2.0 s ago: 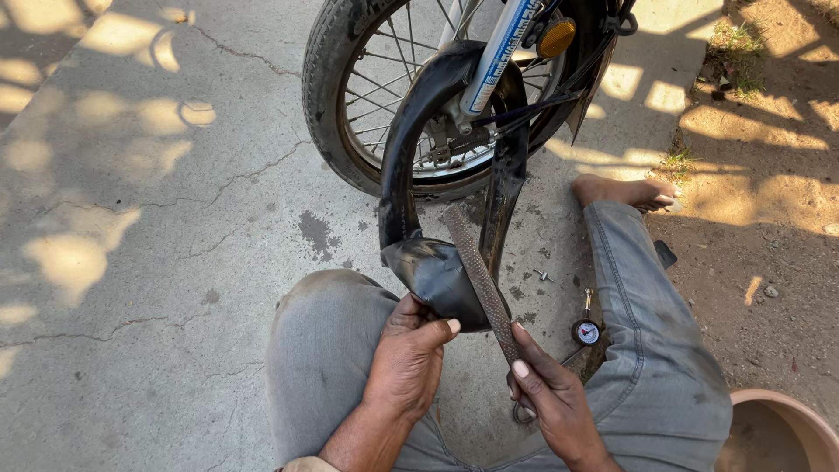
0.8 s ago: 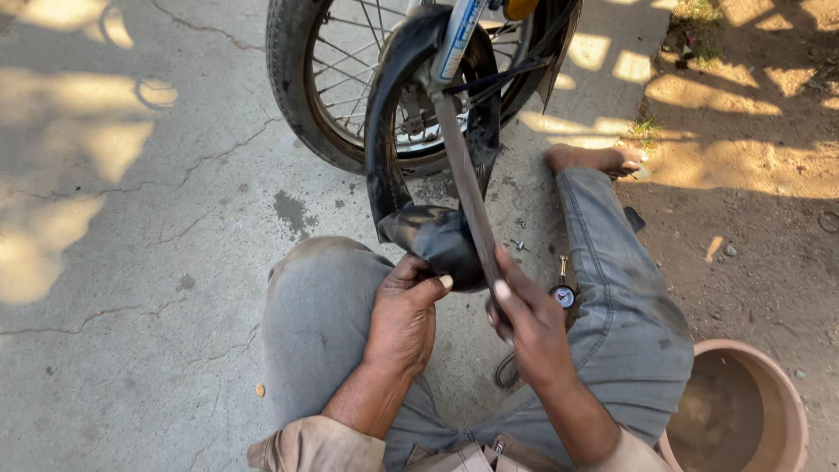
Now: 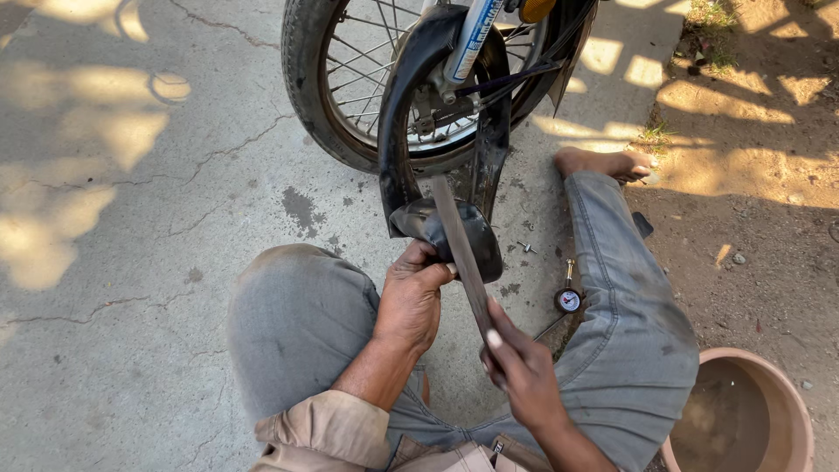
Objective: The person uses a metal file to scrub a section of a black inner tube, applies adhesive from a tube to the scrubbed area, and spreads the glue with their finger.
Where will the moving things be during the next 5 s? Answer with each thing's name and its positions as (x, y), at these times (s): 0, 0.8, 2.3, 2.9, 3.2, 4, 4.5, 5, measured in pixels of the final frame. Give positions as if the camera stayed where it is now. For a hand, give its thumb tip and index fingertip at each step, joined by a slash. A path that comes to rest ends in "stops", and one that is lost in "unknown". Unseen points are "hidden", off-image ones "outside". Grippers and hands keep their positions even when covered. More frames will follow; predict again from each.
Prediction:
long metal file: (468, 269) (489, 261) (494, 228) (523, 270) (493, 211) (504, 302) (489, 294) (493, 284)
black rubber inner tube: (427, 223) (433, 222) (430, 231) (434, 227) (433, 224) (442, 208) stops
left hand: (453, 268)/(451, 255) (448, 268)/(451, 243) (456, 270)/(460, 252) (458, 269)/(463, 256) (468, 269)/(476, 256) (462, 257)/(465, 232) (454, 254)/(451, 239) (457, 252)/(454, 237)
right hand: (495, 340)/(492, 303) (521, 328)/(518, 294) (513, 273)/(513, 242) (525, 272)/(526, 243) (503, 270)/(503, 242) (528, 349)/(525, 316) (519, 350)/(512, 317) (520, 341)/(515, 305)

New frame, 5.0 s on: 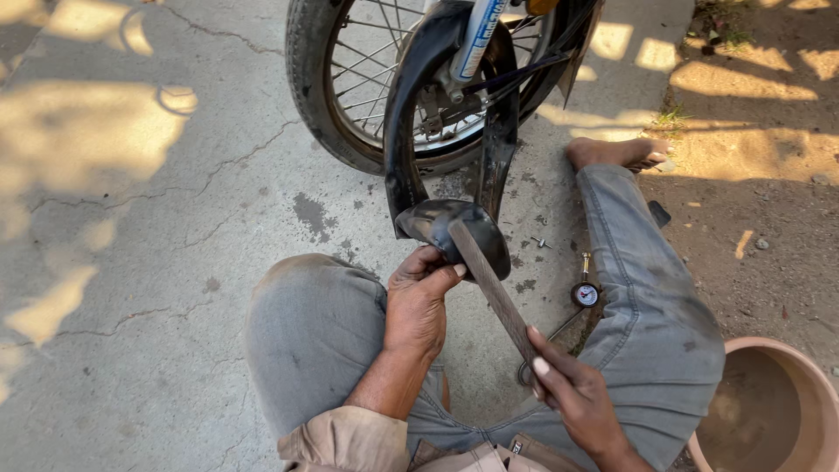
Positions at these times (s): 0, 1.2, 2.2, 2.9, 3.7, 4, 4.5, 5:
long metal file: (497, 299) (465, 251) (472, 281) (460, 175) (493, 317) (482, 193) (479, 197) (478, 186)
black rubber inner tube: (435, 220) (427, 224) (421, 227) (435, 226) (438, 228) (446, 225) (448, 232) (451, 234)
left hand: (457, 270)/(452, 255) (452, 270)/(447, 255) (450, 264)/(442, 254) (457, 271)/(449, 259) (459, 272)/(452, 260) (462, 274)/(453, 257) (460, 279)/(461, 261) (461, 282)/(460, 271)
right hand: (528, 358)/(521, 320) (491, 324)/(489, 287) (501, 346)/(497, 310) (484, 273)/(489, 233) (516, 376)/(512, 338) (512, 291)/(511, 255) (502, 282)/(504, 247) (502, 279)/(502, 245)

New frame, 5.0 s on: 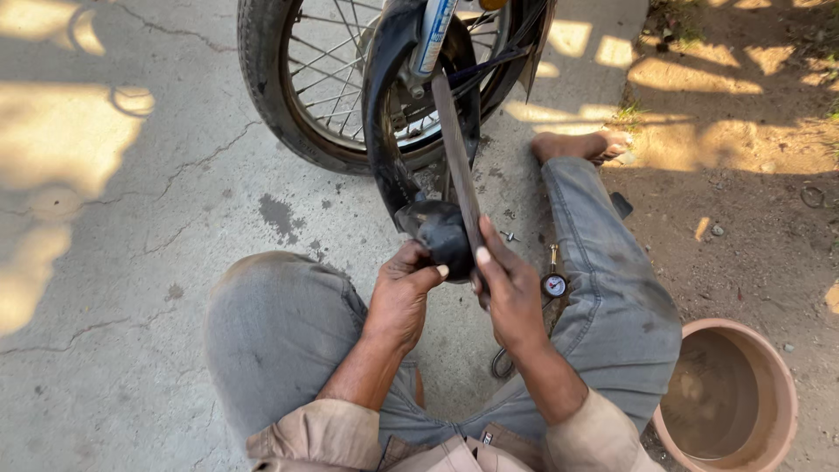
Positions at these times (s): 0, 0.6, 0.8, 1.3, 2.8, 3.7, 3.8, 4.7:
long metal file: (460, 177) (483, 242) (479, 299) (482, 311) (484, 304) (472, 195) (489, 277) (456, 183)
left hand: (443, 273)/(442, 262) (449, 273)/(453, 251) (450, 274)/(453, 252) (445, 279)/(454, 249) (436, 266)/(438, 247) (441, 277)/(448, 243) (437, 276)/(443, 239) (439, 268)/(440, 256)
right hand: (484, 269)/(485, 236) (511, 304)/(509, 272) (502, 354)/(501, 320) (504, 363)/(501, 328) (511, 357)/(506, 320) (494, 280)/(496, 246) (516, 337)/(511, 303) (478, 273)/(480, 237)

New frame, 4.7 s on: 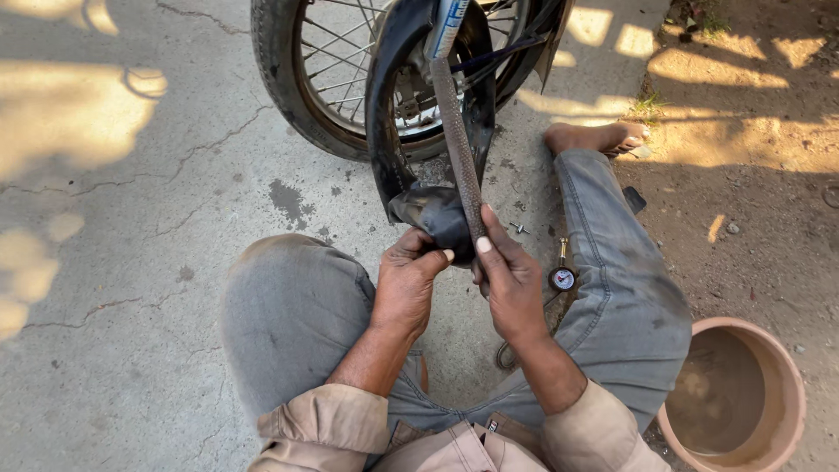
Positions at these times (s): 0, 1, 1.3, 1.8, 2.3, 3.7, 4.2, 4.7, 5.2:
long metal file: (463, 168) (454, 178) (486, 296) (485, 294) (491, 291) (482, 169) (480, 162) (471, 165) (463, 181)
right hand: (484, 259)/(486, 223) (479, 261)/(480, 228) (509, 354)/(504, 317) (506, 355)/(501, 320) (513, 347)/(509, 312) (495, 261)/(500, 225) (492, 262)/(499, 226) (485, 264)/(488, 230) (483, 264)/(487, 230)

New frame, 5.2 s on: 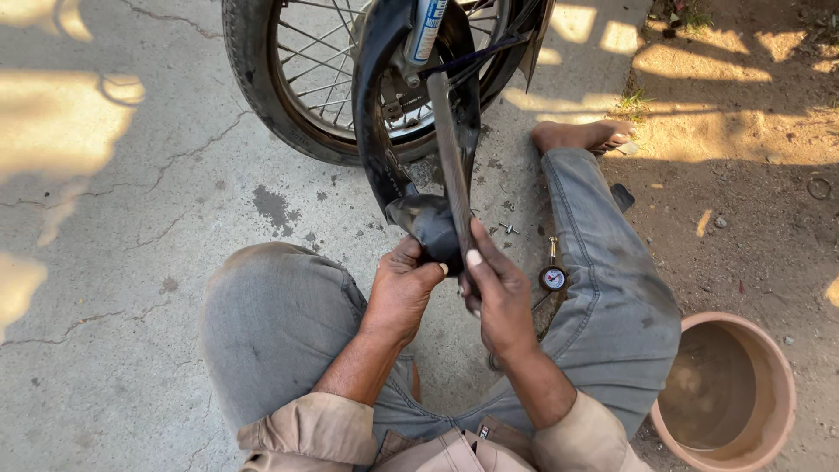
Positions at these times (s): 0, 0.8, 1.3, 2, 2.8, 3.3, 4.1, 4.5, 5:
long metal file: (454, 181) (487, 304) (481, 303) (462, 215) (488, 276) (486, 270) (446, 215) (471, 289) (474, 301)
left hand: (443, 265)/(449, 241) (443, 264)/(448, 233) (441, 265)/(449, 233) (445, 269)/(456, 242) (445, 263)/(450, 236) (445, 265)/(451, 239) (444, 254)/(442, 243) (442, 254)/(441, 242) (436, 249)/(435, 235)
right hand: (476, 263)/(479, 229) (506, 356)/(501, 320) (506, 363)/(502, 326) (480, 294)/(481, 260) (513, 337)/(510, 303) (513, 338)/(509, 302) (469, 293)/(470, 257) (497, 354)/(494, 316) (500, 362)/(495, 323)

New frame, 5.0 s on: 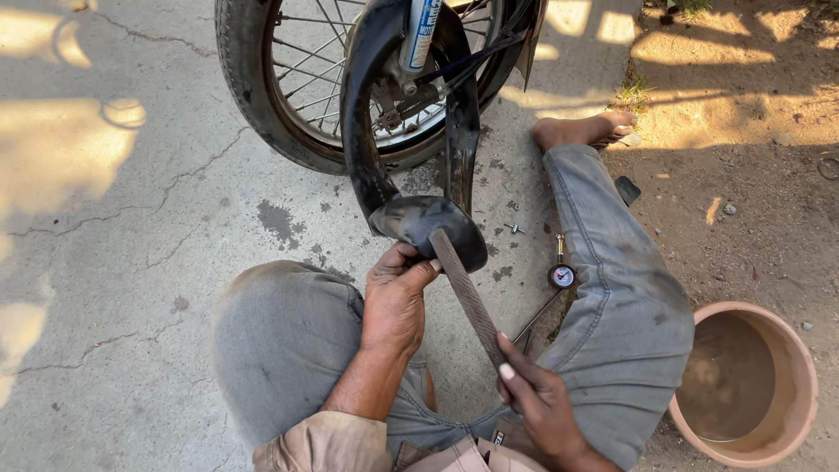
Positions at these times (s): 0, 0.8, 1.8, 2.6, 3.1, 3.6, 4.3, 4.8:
long metal file: (475, 308) (438, 168) (428, 192) (479, 303) (479, 296) (475, 284) (464, 276) (469, 292)
left hand: (433, 259)/(431, 245) (429, 258)/(424, 244) (435, 263)/(430, 252) (434, 262)/(429, 245) (435, 263)/(431, 252) (436, 267)/(434, 255) (445, 267)/(441, 258) (442, 269)/(443, 258)
right hand: (503, 369)/(497, 329) (466, 268)/(468, 229) (459, 274)/(458, 241) (510, 360)/(502, 324) (509, 352)/(503, 316) (504, 342)/(499, 307) (489, 334)/(486, 298) (492, 353)/(487, 317)

